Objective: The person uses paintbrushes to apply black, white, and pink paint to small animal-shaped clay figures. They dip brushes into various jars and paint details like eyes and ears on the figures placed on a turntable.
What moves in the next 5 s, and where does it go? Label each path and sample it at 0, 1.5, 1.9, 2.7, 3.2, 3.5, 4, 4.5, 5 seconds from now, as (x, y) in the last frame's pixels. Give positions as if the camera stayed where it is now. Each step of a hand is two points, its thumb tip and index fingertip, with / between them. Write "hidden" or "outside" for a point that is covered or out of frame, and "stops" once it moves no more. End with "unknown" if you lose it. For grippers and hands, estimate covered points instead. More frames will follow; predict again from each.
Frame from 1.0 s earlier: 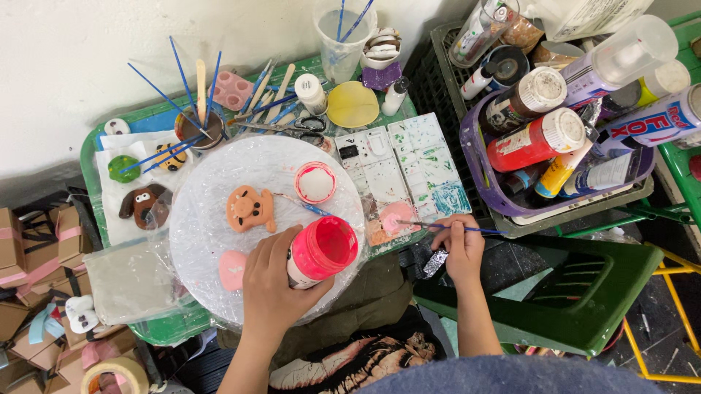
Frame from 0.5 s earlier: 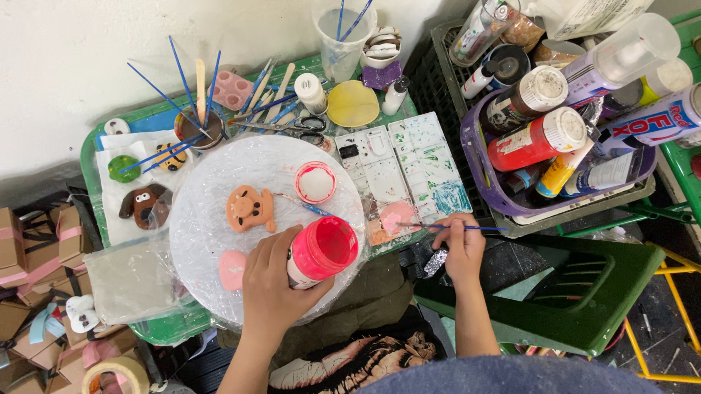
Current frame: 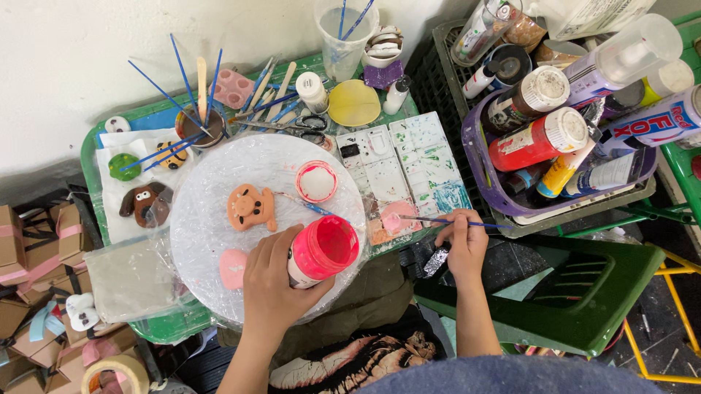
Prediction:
thin blue paintbrush: (453, 222) (450, 235) (452, 234) (449, 249) (441, 238) (445, 232) (444, 219) (450, 214) (454, 226)
right hand: (457, 217)/(447, 218) (451, 233)/(441, 232) (455, 233)/(447, 228) (445, 243)/(434, 240) (440, 234)/(429, 231) (444, 228)/(434, 224) (445, 215)/(433, 215) (458, 206)/(444, 211) (454, 223)/(444, 223)

